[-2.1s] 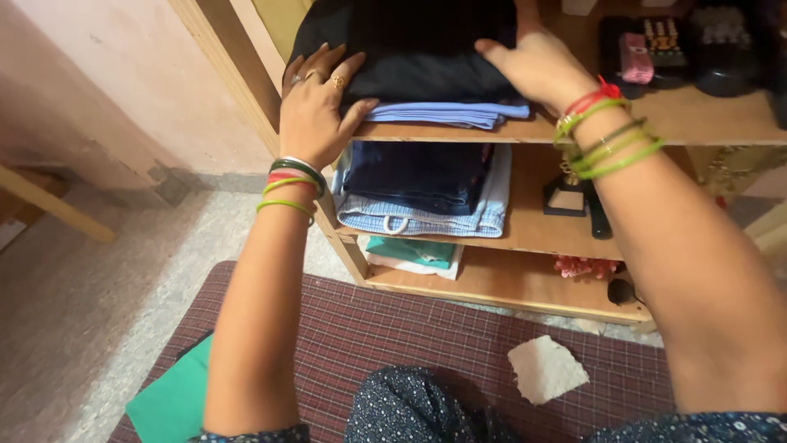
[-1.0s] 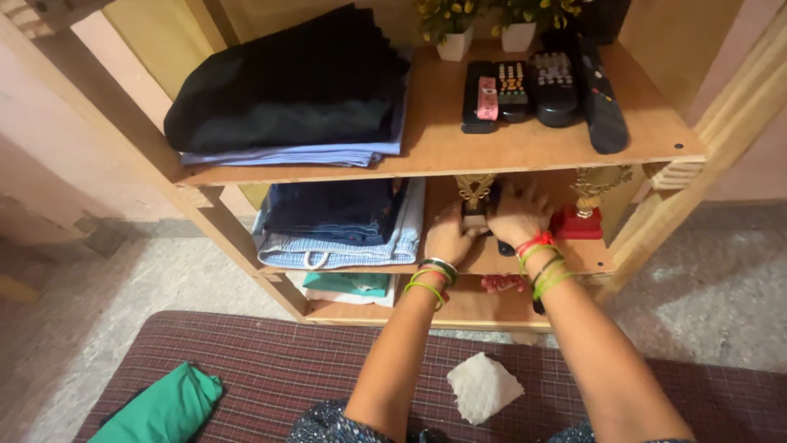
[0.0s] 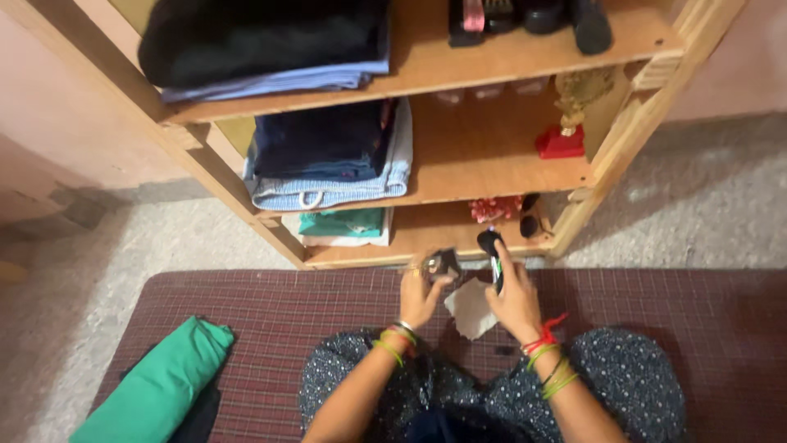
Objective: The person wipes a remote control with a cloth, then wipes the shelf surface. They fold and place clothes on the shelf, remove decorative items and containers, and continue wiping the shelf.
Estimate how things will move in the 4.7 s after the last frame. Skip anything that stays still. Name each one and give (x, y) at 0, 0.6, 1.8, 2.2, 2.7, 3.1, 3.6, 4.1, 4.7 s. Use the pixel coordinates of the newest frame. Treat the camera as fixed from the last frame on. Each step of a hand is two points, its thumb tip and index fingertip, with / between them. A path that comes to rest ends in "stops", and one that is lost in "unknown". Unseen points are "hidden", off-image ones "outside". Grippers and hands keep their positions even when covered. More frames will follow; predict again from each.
small gold trophy with black base: (440, 265) (430, 295) stops
bunch of makeup brushes and pens: (493, 256) (470, 298) (467, 315) stops
white wiping cloth: (470, 309) (470, 309) (487, 300) (481, 301) (544, 309) stops
gold trophy with red base: (567, 126) (567, 126) (567, 126) (567, 126) (567, 126) (564, 116) (528, 208) (503, 263) (507, 265)
left hand: (448, 283)/(430, 255) (433, 308)/(413, 288) (478, 397)/(470, 388) (478, 394)/(479, 389) (488, 384)/(489, 381) (472, 372)/(481, 368) (484, 372)/(492, 366) (475, 386)/(481, 383) (479, 342)/(482, 336)
right hand: (490, 287)/(501, 239) (465, 316)/(472, 277) (493, 302)/(504, 276) (484, 291)/(486, 287) (529, 283)/(533, 265) (540, 147)/(598, 107) (512, 227)/(545, 197) (494, 274)/(512, 250) (517, 262)/(537, 236)

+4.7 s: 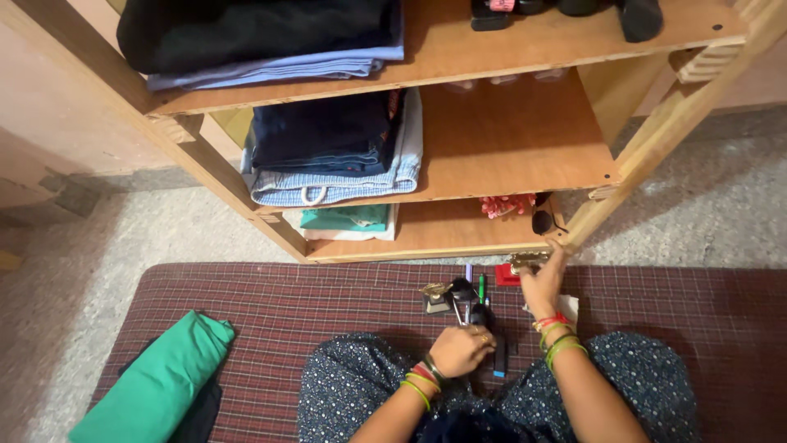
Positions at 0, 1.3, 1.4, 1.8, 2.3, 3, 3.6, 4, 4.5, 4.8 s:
clear container with teal lid: hidden hidden hidden hidden hidden (523, 251) (488, 276) (478, 293) (480, 302) (504, 298)
clear container with blue lid: hidden hidden hidden hidden hidden (492, 264) (469, 260) (463, 258) (452, 257) (452, 257)
left hand: (488, 351)/(491, 345) (471, 151)/(464, 148) (470, 152)/(463, 149) (469, 155)/(463, 150) (467, 155)/(460, 155) (467, 158)/(460, 157) (465, 152)/(459, 151) (465, 154)/(459, 152) stops
right hand: (527, 266)/(549, 240) (529, 69)/(543, 46) (531, 68)/(545, 45) (538, 64)/(553, 44) (547, 66)/(561, 47) (500, 282)/(507, 253) (472, 303)/(506, 261) (476, 313)/(505, 259) (473, 286)/(473, 262) (501, 119)/(513, 99)

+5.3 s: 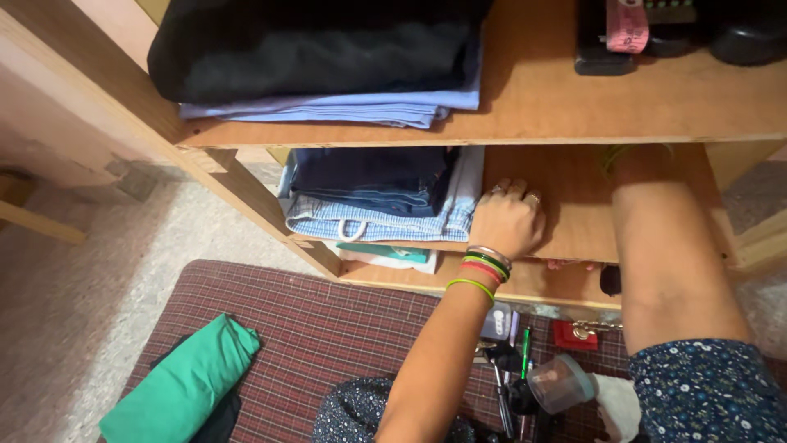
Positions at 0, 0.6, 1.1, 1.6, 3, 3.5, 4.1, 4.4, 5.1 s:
glass jar with dark lid: hidden (721, 181) (710, 337) (724, 334) (540, 316) stops
clear container with blue lid: hidden (648, 170) (656, 345) (661, 344) (654, 351) stops
clear container with red lid: hidden hidden hidden hidden hidden (701, 336) (624, 401) (634, 396) (635, 399)
left hand: (537, 210)/(529, 207) (545, 214)/(535, 206) (542, 209)/(536, 201) (541, 209)/(532, 208) (542, 210)/(532, 201) (546, 214)/(537, 208) (542, 269)/(538, 241) (409, 258)/(403, 199) (378, 229)/(386, 163)
right hand: (604, 68)/(632, 44) (665, 218)/(711, 169) (691, 379)/(695, 335) (703, 368)/(715, 324) (530, 115)/(556, 85) (675, 348)/(709, 308) (614, 384)/(640, 372) (614, 353)/(636, 348) (617, 350)/(635, 337)

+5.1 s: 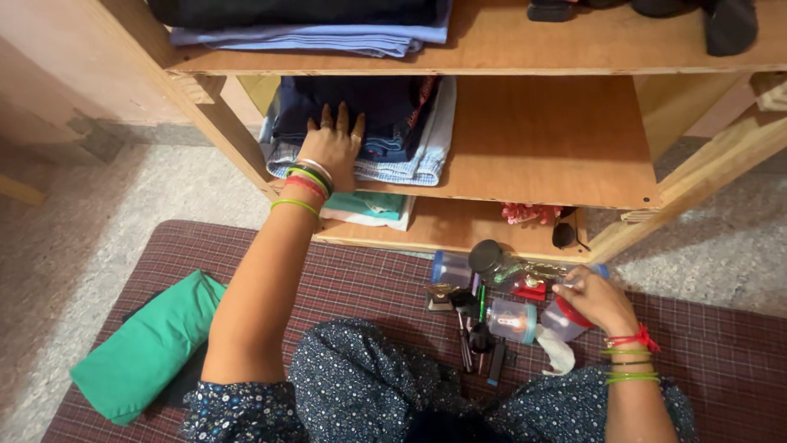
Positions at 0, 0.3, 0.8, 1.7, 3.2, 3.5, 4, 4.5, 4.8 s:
white wiping cloth: (556, 353) (556, 353) (556, 353) (556, 353) (574, 285) (551, 182) (437, 138) (585, 120) (388, 124)
stack of folded navy and striped clothes: (359, 127) (355, 126) (351, 139) (336, 219) (301, 311) stops
left hand: (349, 175)/(358, 112) (347, 155)/(359, 120) (341, 180)/(354, 163) (304, 262)/(318, 244) (349, 248)/(351, 237) (418, 144)/(398, 124) (405, 148)/(395, 127) (410, 153)/(391, 135) (408, 153)/(391, 134)
right hand: (554, 289)/(570, 279) (556, 285)/(569, 279) (581, 261)/(587, 263) (556, 269)/(561, 266) (591, 285)/(624, 276) (555, 199)/(564, 156) (419, 163)/(408, 134) (581, 119)/(594, 99) (446, 165)/(447, 149)

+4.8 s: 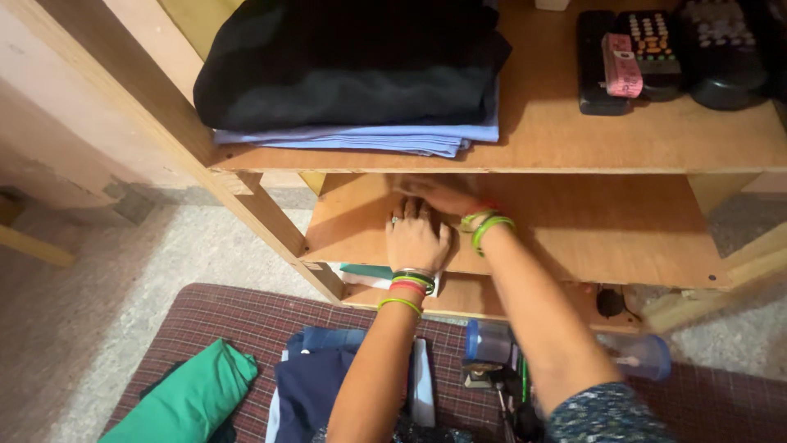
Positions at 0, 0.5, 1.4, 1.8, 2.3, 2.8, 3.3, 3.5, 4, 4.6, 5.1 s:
white wiping cloth: (418, 186) (480, 192) (650, 207) (486, 243) (545, 213) (576, 194) (431, 196) (424, 195) (388, 196) (350, 197) (540, 184)
left hand: (445, 224)/(426, 204) (446, 226)/(428, 201) (443, 226)/(432, 211) (444, 225)/(429, 209) (445, 228)/(430, 211) (408, 223)/(409, 209) (439, 225)/(408, 183) (430, 221)/(400, 188) (430, 219)/(396, 183) (423, 221)/(375, 181) (421, 222)/(400, 209)
right hand: (478, 226)/(479, 209) (525, 199)/(526, 180) (632, 227)/(648, 219) (495, 266)/(503, 232) (537, 229)/(552, 233) (569, 206)/(585, 199) (436, 222)/(438, 201) (414, 233)/(416, 211) (443, 233)/(451, 208) (396, 246)/(403, 217) (498, 184)/(499, 168)

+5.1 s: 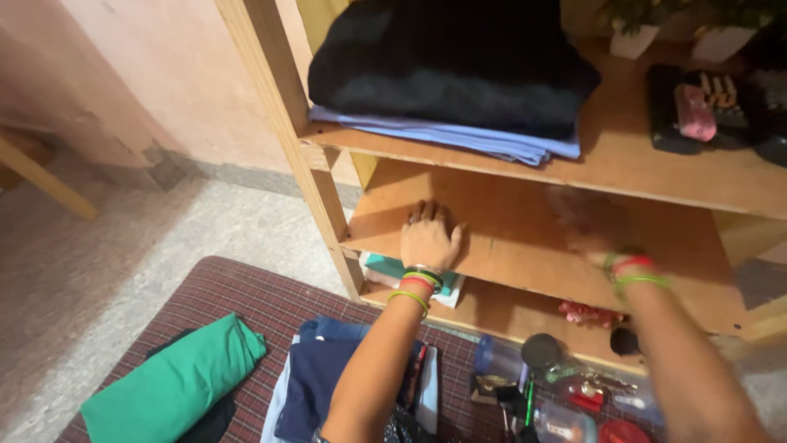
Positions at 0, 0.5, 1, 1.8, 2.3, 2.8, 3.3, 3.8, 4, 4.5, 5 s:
white wiping cloth: (575, 212) (509, 205) (499, 214) (495, 205) (453, 208) (460, 245) (530, 253) (391, 203) (477, 211) (471, 201) hidden
left hand: (464, 224)/(444, 209) (467, 219)/(445, 209) (478, 232)/(469, 212) (514, 219)/(505, 201) (468, 228)/(459, 222) (458, 255)/(467, 243) (538, 267)/(534, 262) (401, 207)/(381, 182) (491, 223)/(476, 211) (488, 220)/(474, 209) (526, 209)/(513, 194)
right hand: (537, 204)/(538, 189) (487, 227)/(497, 206) (654, 252)/(674, 223) (658, 260)/(695, 243) (660, 257)/(695, 240) (662, 254)/(695, 241) (662, 258)/(692, 244) (667, 259)/(704, 242) (668, 259)/(701, 246) (671, 268)/(706, 247) (663, 267)/(695, 253)

